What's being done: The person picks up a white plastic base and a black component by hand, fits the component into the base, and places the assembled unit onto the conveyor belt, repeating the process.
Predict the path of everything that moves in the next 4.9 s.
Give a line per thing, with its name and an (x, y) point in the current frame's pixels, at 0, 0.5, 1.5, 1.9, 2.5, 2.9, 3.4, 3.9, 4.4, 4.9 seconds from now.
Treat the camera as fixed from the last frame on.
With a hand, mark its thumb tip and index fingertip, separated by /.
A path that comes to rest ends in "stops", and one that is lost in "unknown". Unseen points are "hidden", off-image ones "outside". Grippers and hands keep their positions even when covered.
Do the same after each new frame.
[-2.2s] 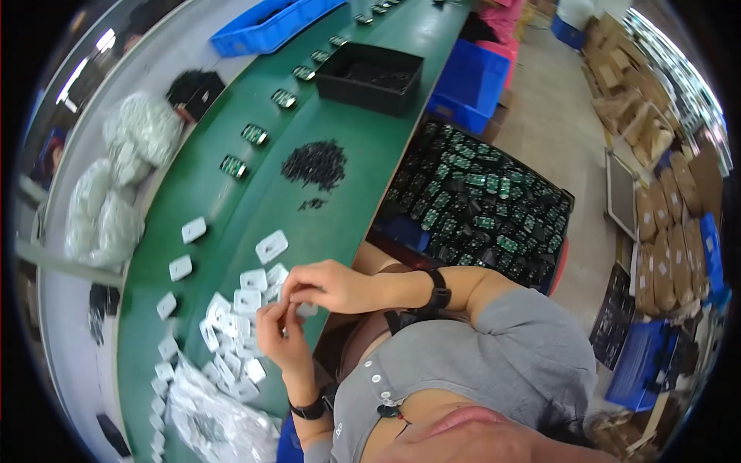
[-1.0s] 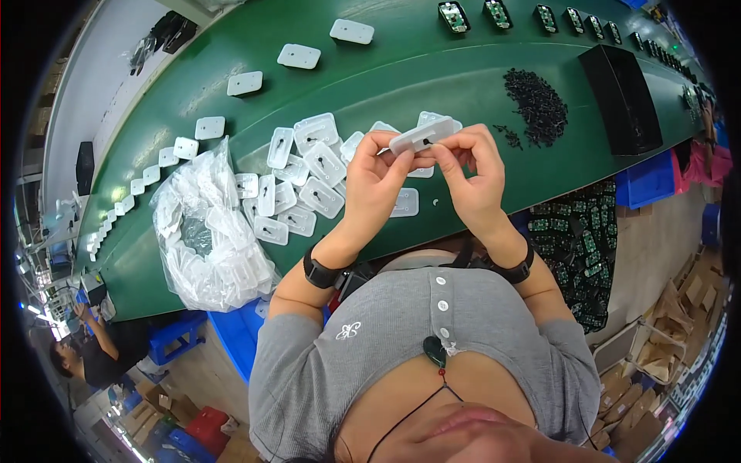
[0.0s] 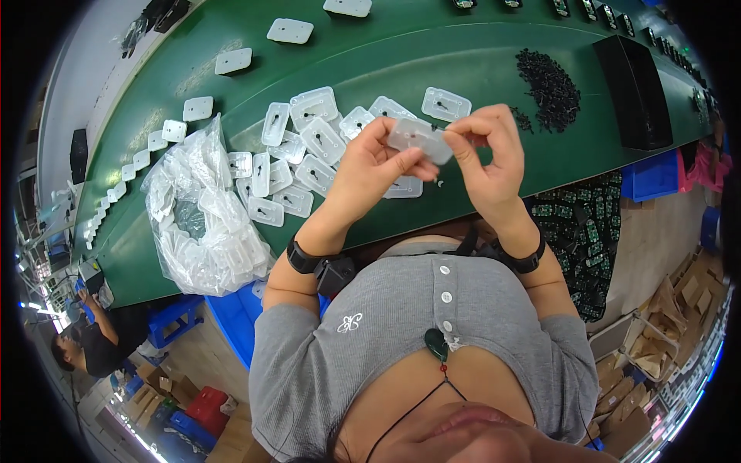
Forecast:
white plastic base: (420, 141) (419, 131) (443, 112) (410, 52) (416, 55) (404, 63) (409, 49) (414, 36) outside outside
black housing with circuit board: outside outside outside outside (483, 44) (416, 63) (413, 65) (415, 38) outside outside
black housing with circuit board: outside outside outside outside outside outside outside outside outside (486, 0)
left hand: (418, 148)/(417, 138) (416, 147)/(417, 134) (408, 112)/(408, 98) (404, 44)/(406, 40) (409, 80)/(414, 50) (385, 73)/(409, 44) (374, 82)/(410, 53) (411, 64)/(399, 42) (400, 53)/(391, 46) (441, 112)/(440, 79)
right hand: (445, 136)/(455, 129) (427, 142)/(435, 140) (437, 129)/(448, 117) outside (485, 50)/(489, 25) (431, 68)/(422, 48) (433, 78)/(418, 57) (432, 38)/(423, 20) (394, 2)/outside outside

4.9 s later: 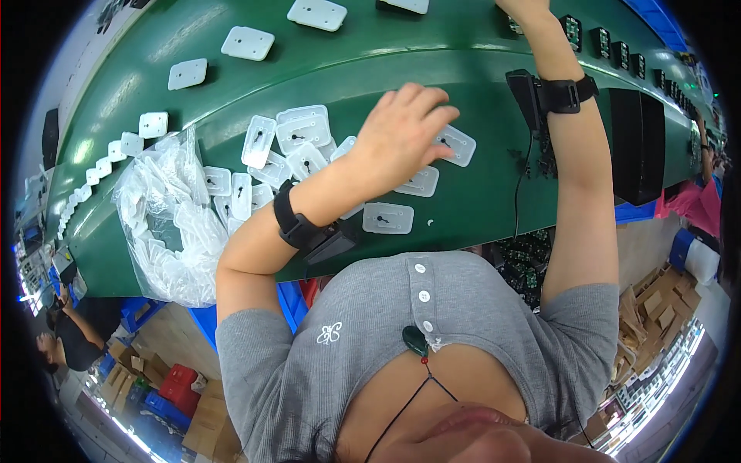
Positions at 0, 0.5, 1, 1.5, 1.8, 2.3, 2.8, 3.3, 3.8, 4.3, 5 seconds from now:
white plastic base: (454, 145) (459, 123) (457, 113) (461, 111) (464, 109) (469, 107) (467, 12) outside outside stops
white plastic base: (398, 153) (398, 153) (398, 153) (398, 153) (398, 153) (398, 153) (398, 153) (398, 154) (410, 132) (392, 120) (427, 110)
black housing with circuit board: (412, 1) (391, 8) (391, 8) hidden hidden hidden hidden hidden hidden hidden hidden
black housing with circuit board: (515, 20) (501, 36) (490, 82) (458, 108) (440, 108) (461, 90) hidden hidden hidden outside outside
left hand: (445, 148)/(452, 114) (448, 125)/(481, 109) (433, 111)/(459, 88) (411, 107)/(454, 91) (406, 112)/(445, 93) (449, 108)/(451, 78) (416, 76)/(411, 64) (393, 177)/(412, 136) (413, 146)/(418, 108) (384, 131)/(397, 99) (405, 107)/(435, 87)
right hand: outside (497, 38)/(504, 18) (501, 106)/(511, 79) (470, 128)/(469, 101) (458, 133)/(457, 105) (479, 106)/(482, 74) (466, 9)/outside (538, 3)/outside (567, 220)/(571, 220) (564, 191)/(569, 197) (546, 221)/(561, 220)

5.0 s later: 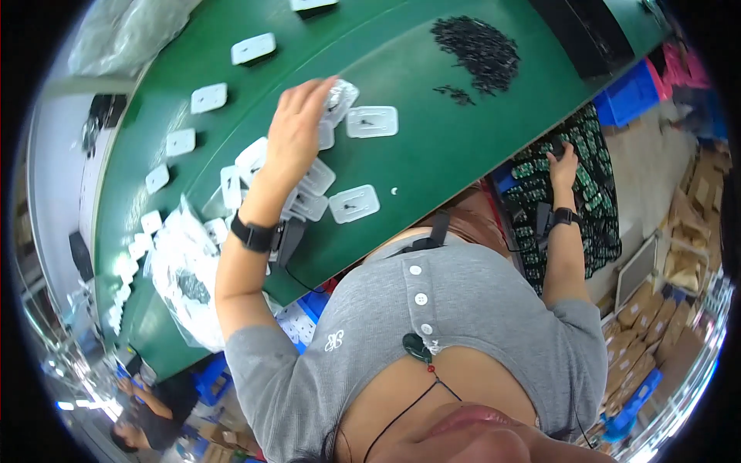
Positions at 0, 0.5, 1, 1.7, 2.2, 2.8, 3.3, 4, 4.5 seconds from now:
white plastic base: (338, 101) (339, 105) (352, 85) hidden hidden (350, 15) outside outside outside
white plastic base: (372, 122) (372, 122) (372, 122) (372, 122) (372, 122) (372, 122) (383, 126) (395, 118) (352, 112)
black housing with circuit board: (557, 150) (577, 153) (392, 61) (346, 87) (353, 84) (336, 5) (343, 1) hidden hidden
left hand: (323, 109)/(332, 80) (313, 105)/(343, 79) (338, 98)/(336, 66) (315, 120)/(339, 82) (339, 113)/(342, 77) (348, 49)/(342, 49) (389, 145)/(391, 109) (376, 124)/(408, 96) (316, 118)/(351, 91)
right hand: (549, 151)/(563, 142) (584, 147)/(582, 144) (411, 73)/(402, 44) (372, 92)/(346, 79) (377, 85)/(349, 73) (356, 6)/outside outside (548, 147)/(550, 143) (537, 145)/(554, 140)

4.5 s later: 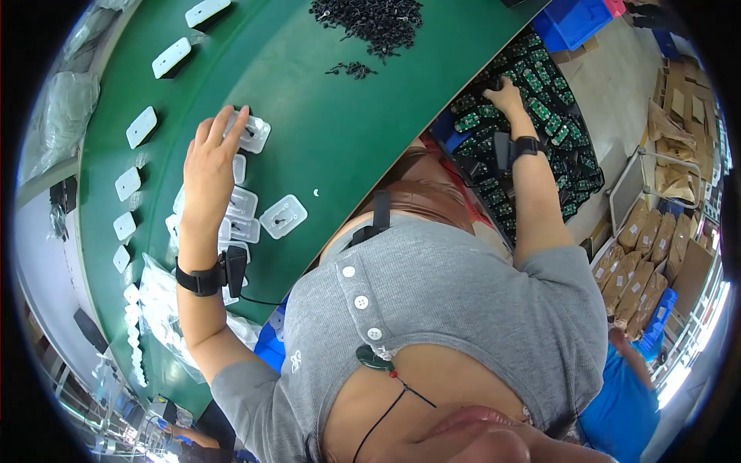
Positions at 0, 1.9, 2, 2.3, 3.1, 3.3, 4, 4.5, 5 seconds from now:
white plastic base: (248, 132) (266, 63) (262, 55) hidden hidden hidden hidden hidden hidden
white plastic base: (236, 169) (236, 169) (236, 169) (236, 169) (237, 166) (238, 149) (252, 118) (245, 140) (242, 109)
black housing with circuit board: (494, 84) (236, 68) (230, 60) hidden hidden hidden hidden hidden hidden
black housing with circuit board: (156, 30) (156, 30) (156, 30) (156, 30) (156, 30) (159, 38) (146, 129) (176, 194) (181, 176)
left hand: (224, 148)/(246, 109) (256, 94)/(237, 80) (254, 87)/(237, 75) (225, 93)/(218, 83) (253, 167)/(218, 167) (266, 147)/(226, 143) (269, 124)/(247, 97) (231, 147)/(229, 115) (244, 153)/(231, 120)
right hand: (484, 86)/(502, 76) (242, 76)/(230, 49) (237, 67)/(225, 41) outside outside outside (261, 36)/(248, 15) (262, 119)/(240, 108) (266, 124)/(241, 119)

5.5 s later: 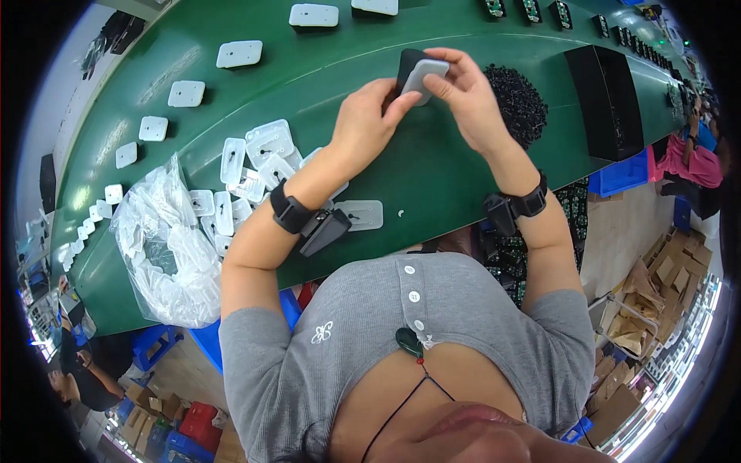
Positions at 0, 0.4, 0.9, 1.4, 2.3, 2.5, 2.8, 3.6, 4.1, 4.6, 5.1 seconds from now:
white plastic base: (425, 81) hidden hidden hidden hidden hidden hidden hidden hidden outside outside
white plastic base: (360, 215) (360, 215) (367, 216) (389, 163) (386, 133) (387, 130) (384, 132) (416, 97) (438, 75) outside hidden
black housing with circuit board: (411, 67) hidden hidden hidden hidden hidden hidden hidden hidden outside hidden
black housing with circuit board: (493, 6) (493, 6) (493, 6) (486, 5) (454, 104) (454, 101) (402, 118) (387, 129) (422, 61) hidden hidden
left hand: (414, 97)/(397, 92) (400, 156)/(394, 124) (372, 237)/(378, 194) (396, 182)/(404, 148) (371, 140)/(410, 130) (367, 129)/(387, 107) (361, 125)/(381, 98) (363, 144)/(382, 113) (425, 92)/(410, 87) (402, 146)/(407, 117) (375, 162)/(380, 133)
right hand: (429, 73)/(425, 48) outside outside (471, 2)/outside (465, 116)/(463, 89) (460, 120)/(464, 93) (417, 135)/(412, 109) (410, 137)/(396, 117) (440, 77)/(438, 47) outside outside

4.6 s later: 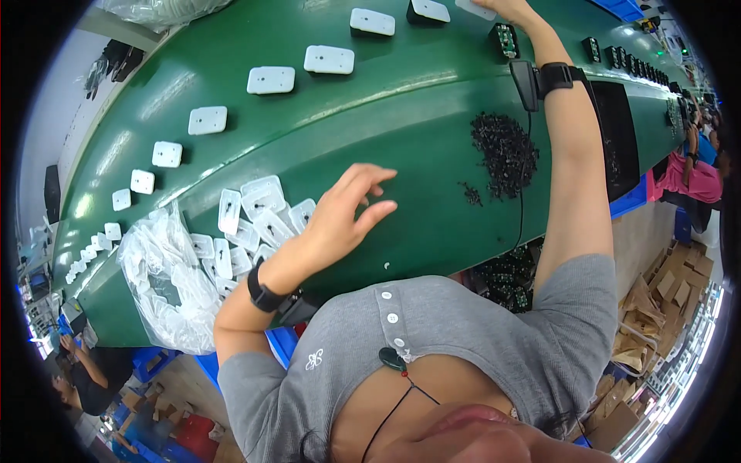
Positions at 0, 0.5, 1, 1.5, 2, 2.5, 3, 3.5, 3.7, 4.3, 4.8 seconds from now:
white plastic base: (475, 7) hidden hidden hidden (446, 4) stops
white plastic base: (303, 214) (303, 214) (303, 214) (306, 224) (319, 209) (319, 201) (388, 198) (378, 218) (384, 215) (382, 217) hidden
black housing with circuit board: (506, 41) (506, 41) (506, 41) (506, 41) (476, 75) (440, 118) (401, 166) (371, 232) (380, 228) (375, 224) (380, 228)
left hand: (386, 204)/(391, 174) (361, 219)/(365, 192) (283, 231)/(281, 217) (322, 234)/(296, 211) (325, 229)/(315, 202) (324, 214)/(314, 196) (367, 208)/(380, 193) (339, 211)/(357, 185) (346, 217)/(371, 191) (343, 220)/(370, 193) (344, 223)/(374, 197)
right hand: outside outside (449, 234)/(438, 207) (450, 161)/(441, 149) (454, 36)/(475, 19) (457, 40)/(458, 26) (389, 156)/(384, 134) (391, 205)/(377, 182) (399, 204)/(384, 182) (398, 206)/(384, 187) (397, 213)/(386, 195)

